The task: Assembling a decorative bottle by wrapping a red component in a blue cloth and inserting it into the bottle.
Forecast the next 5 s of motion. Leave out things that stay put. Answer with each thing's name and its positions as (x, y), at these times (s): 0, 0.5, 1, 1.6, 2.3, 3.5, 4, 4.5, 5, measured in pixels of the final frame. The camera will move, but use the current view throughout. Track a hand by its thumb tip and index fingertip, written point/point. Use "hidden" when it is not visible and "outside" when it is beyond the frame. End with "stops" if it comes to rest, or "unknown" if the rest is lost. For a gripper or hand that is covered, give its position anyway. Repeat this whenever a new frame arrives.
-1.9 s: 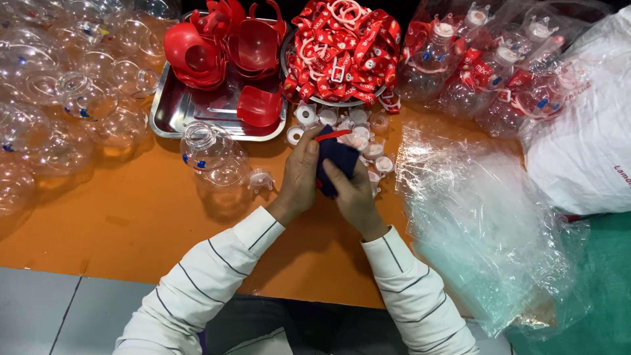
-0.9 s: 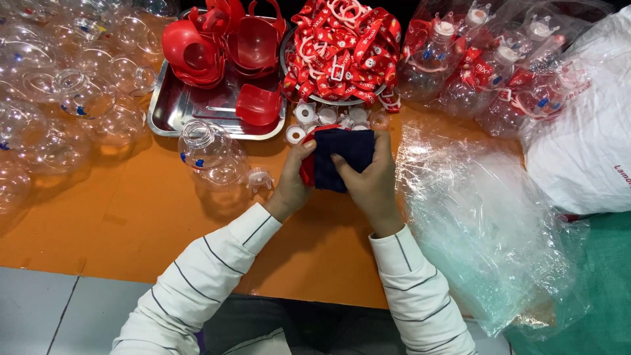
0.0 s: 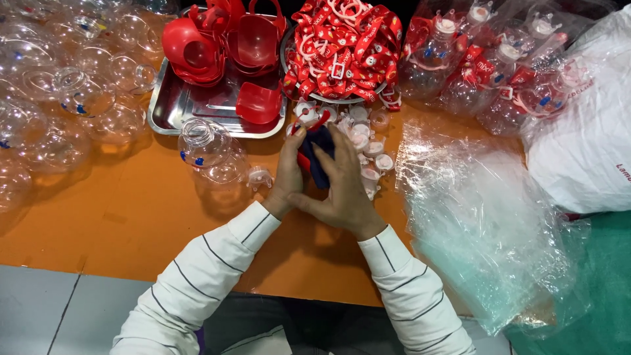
red plastic helmet-shaped shell: (307, 153) (300, 150) (325, 151) (321, 155) (316, 160) hidden hidden (339, 154) (347, 175)
dark blue cloth: (320, 155) (326, 152) (345, 140) (321, 143) (332, 144) (331, 146) (323, 151) (369, 133) (365, 141)
left hand: (301, 125)/(317, 121) (287, 117)/(310, 117) (313, 122)/(306, 114) (307, 133)/(317, 135) (305, 133)/(322, 141) (337, 183)/(332, 185) (332, 175)/(337, 175) (350, 172)/(356, 161) (353, 197)/(362, 188)
right hand: (281, 203)/(308, 146) (343, 154)/(336, 144) (344, 153)/(343, 127) (315, 166)/(313, 132) (332, 158)/(331, 126) (336, 157)/(329, 130) (327, 164)/(320, 138) (371, 149)/(355, 132) (365, 139)/(357, 141)

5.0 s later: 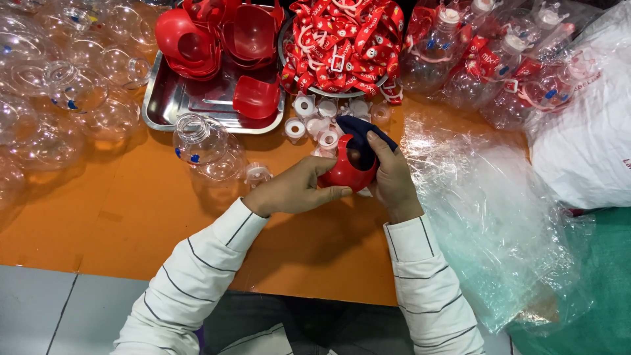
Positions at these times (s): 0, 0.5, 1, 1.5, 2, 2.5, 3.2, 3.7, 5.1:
red plastic helmet-shaped shell: (346, 170) (345, 169) (318, 163) (326, 134) (311, 149) (308, 115) (308, 123) (336, 134) (323, 161)
dark blue cloth: (365, 135) (389, 124) (318, 148) (348, 128) (333, 126) (322, 130) (333, 130) (359, 128) (340, 139)
left hand: (352, 192)/(361, 184) (348, 189)/(353, 183) (330, 169)/(341, 158) (325, 145)/(340, 132) (304, 125)/(328, 129) (285, 113)/(320, 112) (317, 123)/(325, 141) (314, 131)/(333, 135) (303, 127)/(321, 146)
right hand: (364, 133)/(356, 134) (400, 124)/(379, 127) (322, 157)/(315, 133) (348, 146)/(352, 114) (306, 170)/(316, 127) (308, 173)/(304, 137) (320, 157)/(320, 124) (360, 149)/(367, 113) (356, 152)/(341, 126)

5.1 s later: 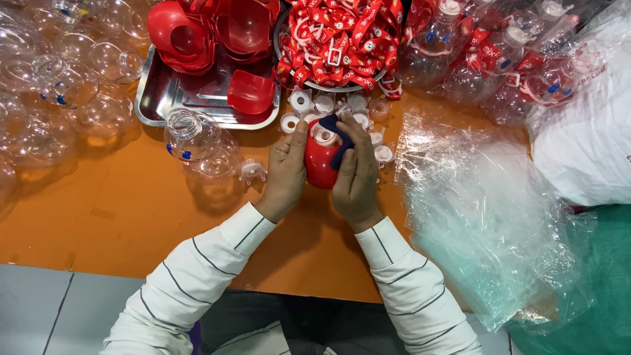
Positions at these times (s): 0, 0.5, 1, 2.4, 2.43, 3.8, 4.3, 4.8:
red plastic helmet-shaped shell: (320, 160) (312, 149) (327, 133) hidden hidden (349, 129) (348, 127) (316, 158)
dark blue cloth: (337, 138) (334, 133) (350, 128) (334, 130) (335, 128) (349, 146) (343, 151) (335, 170)
left hand: (300, 125)/(319, 144) (305, 136)/(314, 142) (327, 152)/(339, 153) (323, 153)/(334, 156) (326, 155)/(336, 159) (335, 163)/(337, 165) (327, 159)/(332, 160) (302, 130)/(315, 151)
right hand: (354, 152)/(338, 125) (335, 153)/(331, 124) (343, 152)/(336, 126) (332, 156)/(326, 131) (334, 155)/(327, 130) (359, 146)/(352, 153) (348, 149)/(341, 150) (346, 163)/(341, 171)

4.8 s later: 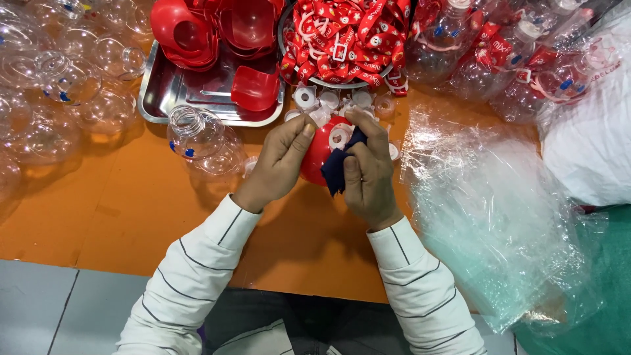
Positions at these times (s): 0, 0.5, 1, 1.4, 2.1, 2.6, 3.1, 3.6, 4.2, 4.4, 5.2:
red plastic helmet-shaped shell: (320, 153) (325, 164) (343, 142) (315, 114) (305, 103) (297, 101) (302, 105) (317, 113) (320, 107) (328, 112) (340, 124)
dark blue cloth: (340, 166) (356, 154) (381, 143) (329, 136) (339, 132) (341, 128) (328, 130) (323, 135) (326, 136) (338, 136) (346, 148)
left hand: (306, 124)/(320, 146) (312, 129)/(322, 152) (318, 135)/(331, 142) (314, 131)/(326, 120) (309, 127)/(311, 118) (305, 130)/(307, 121) (320, 140)/(318, 123) (312, 142)/(316, 121) (302, 127)/(303, 108) (321, 137)/(307, 104) (320, 139)/(336, 135)
right hand: (351, 158)/(346, 166) (375, 141)/(344, 147) (406, 139)/(382, 128) (323, 161)/(329, 122) (322, 152)/(391, 110) (346, 137)/(355, 130) (327, 157)/(339, 124) (327, 155)/(326, 122) (320, 160)/(314, 141) (334, 151)/(337, 150) (344, 153)/(353, 146)

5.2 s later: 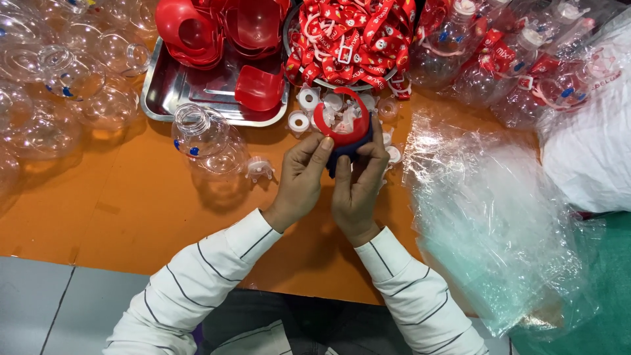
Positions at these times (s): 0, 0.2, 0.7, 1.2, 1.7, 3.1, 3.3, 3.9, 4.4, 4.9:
red plastic helmet-shaped shell: (343, 128) (345, 134) (337, 131) (319, 134) (340, 119) (316, 125) (331, 104) (324, 106) (313, 113) (312, 137)
dark blue cloth: (349, 152) (364, 147) (342, 161) (335, 147) (318, 144) (337, 127) (316, 134) (318, 136) (320, 142) (329, 128)
left hand: (323, 143)/(339, 139) (320, 142)/(339, 141) (327, 140)/(346, 139) (306, 132)/(323, 134) (293, 133)/(308, 131) (295, 113)/(307, 106) (293, 115)/(304, 106) (288, 110)/(315, 114) (293, 110)/(297, 107) (298, 120)/(311, 113)
right hand: (347, 157)/(356, 150) (360, 149)/(388, 117) (329, 157)/(365, 121) (328, 166)/(327, 121) (309, 171)/(307, 131) (325, 157)/(333, 120) (319, 167)/(307, 131) (314, 166)/(304, 132) (328, 163)/(319, 150) (337, 157)/(337, 123)

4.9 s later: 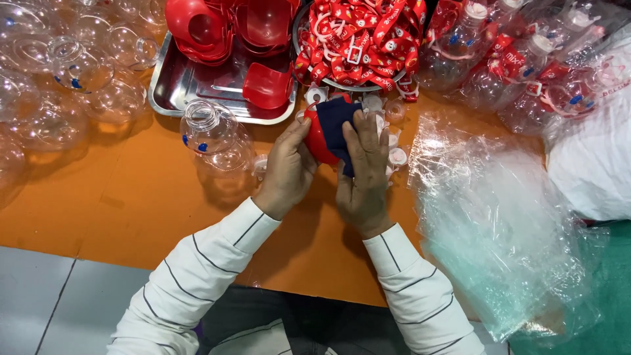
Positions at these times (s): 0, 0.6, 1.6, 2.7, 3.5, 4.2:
red plastic helmet-shaped shell: (319, 136) (321, 127) (336, 143) (334, 148) (343, 141) (317, 108)
dark blue cloth: (338, 128) (345, 129) (354, 134) (353, 124) (376, 120) (312, 138)
left hand: (306, 119)/(319, 113) (330, 146)/(336, 130) (329, 146)/(342, 146) (322, 138)/(338, 137) (320, 127)/(336, 127) (288, 109)/(290, 113)
right hand: (344, 158)/(346, 123) (339, 162)/(342, 126) (356, 162)/(349, 128) (354, 155)/(352, 119) (377, 148)/(383, 117) (326, 168)/(317, 131)

